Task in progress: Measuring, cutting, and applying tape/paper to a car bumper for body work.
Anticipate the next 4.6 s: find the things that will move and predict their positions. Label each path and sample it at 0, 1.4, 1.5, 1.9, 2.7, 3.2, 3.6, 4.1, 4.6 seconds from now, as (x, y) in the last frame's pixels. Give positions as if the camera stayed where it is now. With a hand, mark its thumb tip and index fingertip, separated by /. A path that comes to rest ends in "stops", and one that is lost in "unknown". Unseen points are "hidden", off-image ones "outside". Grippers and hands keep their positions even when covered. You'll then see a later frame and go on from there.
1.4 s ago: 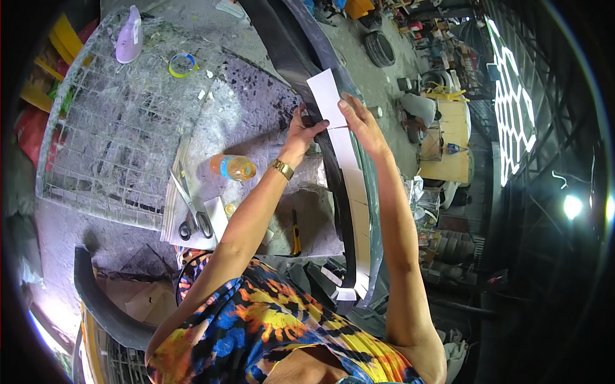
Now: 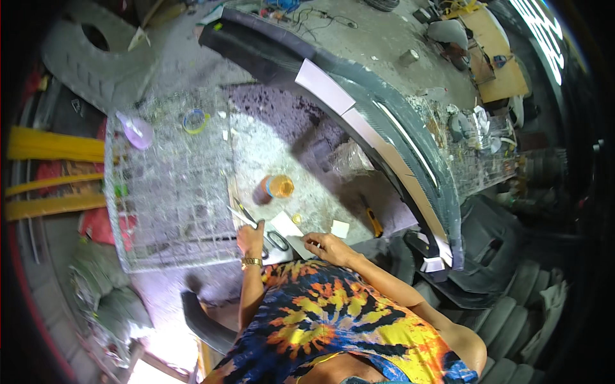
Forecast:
black-handled scissors: (261, 233) (427, 154) (424, 88) (376, 38) (346, 24) (333, 24) (386, 15) (278, 210) (231, 207)
rectangular strip of white card: (324, 86) (324, 86) (324, 86) (330, 72) (335, 72) (328, 73) (322, 79) (311, 75) (300, 70)
left hand: (264, 222)/(252, 232) (361, 117)/(359, 96) (325, 102)/(307, 94) (305, 73)/(303, 78) (321, 77)/(312, 75) (320, 76)/(310, 76) (316, 80)/(306, 81) (329, 237)/(330, 229) (238, 263)/(236, 266)
right hand: (309, 245)/(307, 239) (416, 190)/(409, 155) (437, 127)/(430, 98) (410, 46)/(421, 44) (379, 23)/(388, 17) (370, 23)/(376, 5) (440, 46)/(436, 11) (301, 245)/(296, 218) (254, 214)/(253, 207)

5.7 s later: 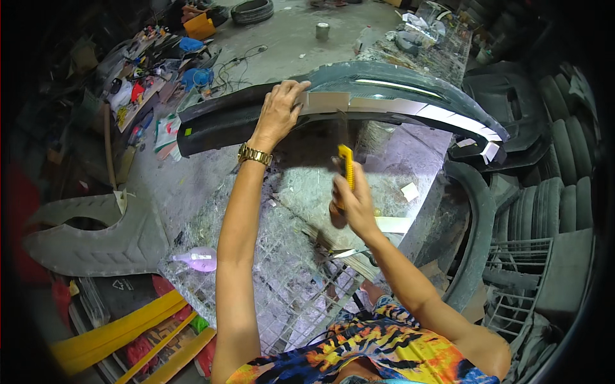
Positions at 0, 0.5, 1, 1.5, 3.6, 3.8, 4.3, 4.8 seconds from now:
yellow utility knife: (347, 167) (305, 127) (305, 126) (309, 123) (368, 183) (379, 176) (384, 188) (384, 188)
rectangular strip of white card: (325, 102) (321, 101) (321, 102) (324, 101) (353, 106) (337, 102) (310, 100) (308, 99)
left hand: (300, 106)/(308, 83) (299, 98)/(301, 87) (298, 100)/(295, 91) (302, 101)/(299, 95) (307, 116)/(307, 101) (310, 116)/(306, 104) (308, 110)/(311, 113) (315, 105)/(316, 111)
right hand: (338, 177)/(337, 165) (310, 134)/(311, 130) (310, 131)/(309, 132) (315, 130)/(313, 131) (375, 194)/(373, 181) (382, 183)/(379, 170) (319, 96)/(312, 88) (324, 106)/(318, 101)

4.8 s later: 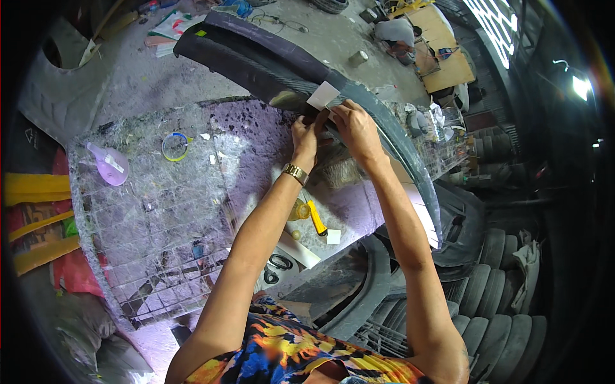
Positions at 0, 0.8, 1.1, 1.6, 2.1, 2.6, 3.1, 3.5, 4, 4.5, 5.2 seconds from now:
left hand: (327, 111)/(321, 115) (341, 122)/(326, 116) (339, 122)/(327, 116) (318, 104)/(319, 113) (319, 103)/(320, 110) (323, 105)/(322, 109) (328, 108)/(325, 111) (318, 102)/(322, 110) (315, 101)/(321, 109) (323, 107)/(324, 110) (312, 115)/(310, 118)
right hand: (336, 118)/(335, 110) (351, 123)/(349, 105) (349, 128)/(347, 111) (332, 91)/(327, 78) (329, 99)/(322, 90) (334, 102)/(327, 85) (332, 111)/(327, 87) (324, 112)/(318, 83) (324, 109)/(315, 81) (335, 107)/(325, 75) (369, 112)/(381, 68)

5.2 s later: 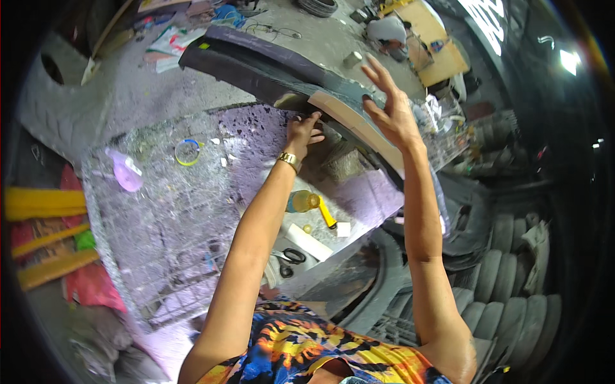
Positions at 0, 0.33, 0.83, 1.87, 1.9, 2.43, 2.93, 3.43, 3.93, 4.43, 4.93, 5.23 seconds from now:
left hand: (319, 112)/(317, 115) (323, 101)/(331, 83) (275, 201)/(265, 214) (201, 325)/(198, 325) (201, 325)/(198, 325) (197, 340)/(193, 339) outside outside outside outside outside outside
right hand: (368, 102)/(374, 63) (357, 235)/(354, 213) (329, 282)/(320, 270) (305, 330)/(307, 328) (304, 331)/(307, 329) (287, 307)/(284, 303) (300, 312)/(299, 306) (314, 310)/(313, 310) (320, 291)/(317, 289) (306, 314)/(304, 313) (288, 323)/(290, 326) (282, 333)/(284, 336)

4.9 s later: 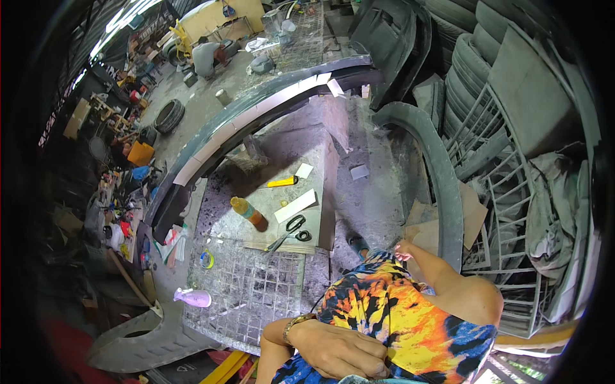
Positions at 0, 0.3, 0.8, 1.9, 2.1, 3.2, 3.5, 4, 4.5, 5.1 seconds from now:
small square of white card: (304, 171) (304, 171) (304, 171) (304, 171) (304, 171) (304, 171) (304, 181) (315, 174) (288, 189) (300, 269)
left hand: (340, 379)/(348, 378) (302, 343)/(311, 327) unknown
right hand: (392, 251)/(394, 251) (403, 260)/(406, 260) (397, 241)/(395, 241) (358, 219)/(355, 219) (341, 206)/(337, 204) (331, 189)/(331, 186) (306, 184)/(312, 169) (313, 184)/(316, 161) (295, 203)/(291, 171) (314, 273)/(292, 255)

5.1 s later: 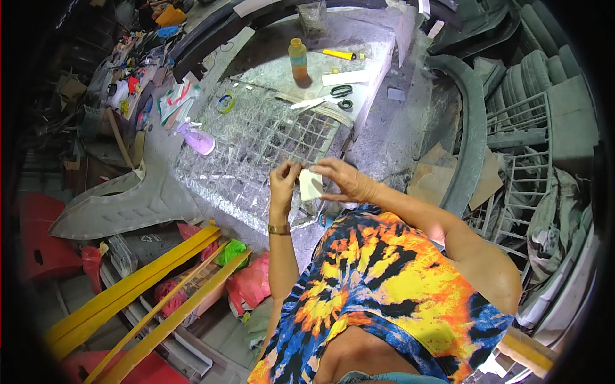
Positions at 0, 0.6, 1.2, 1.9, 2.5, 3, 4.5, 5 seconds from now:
small square of white card: (310, 184) (326, 143) (296, 165) (299, 130) (290, 187) (276, 251) (281, 252) (234, 145)
left hand: (298, 162)/(303, 166) (286, 222)/(288, 224) (291, 197)/(279, 180) (296, 165)/(292, 165) (295, 202)/(293, 205) (285, 232)/(284, 234) (280, 229)/(279, 230) (236, 155)/(235, 153)
right hand: (325, 197)/(313, 169) (329, 162)/(326, 137) (303, 188)/(294, 167) (306, 159)/(299, 157) (307, 185)/(302, 178) (305, 237)/(303, 232) (306, 240)/(303, 233) (318, 205)/(316, 202)

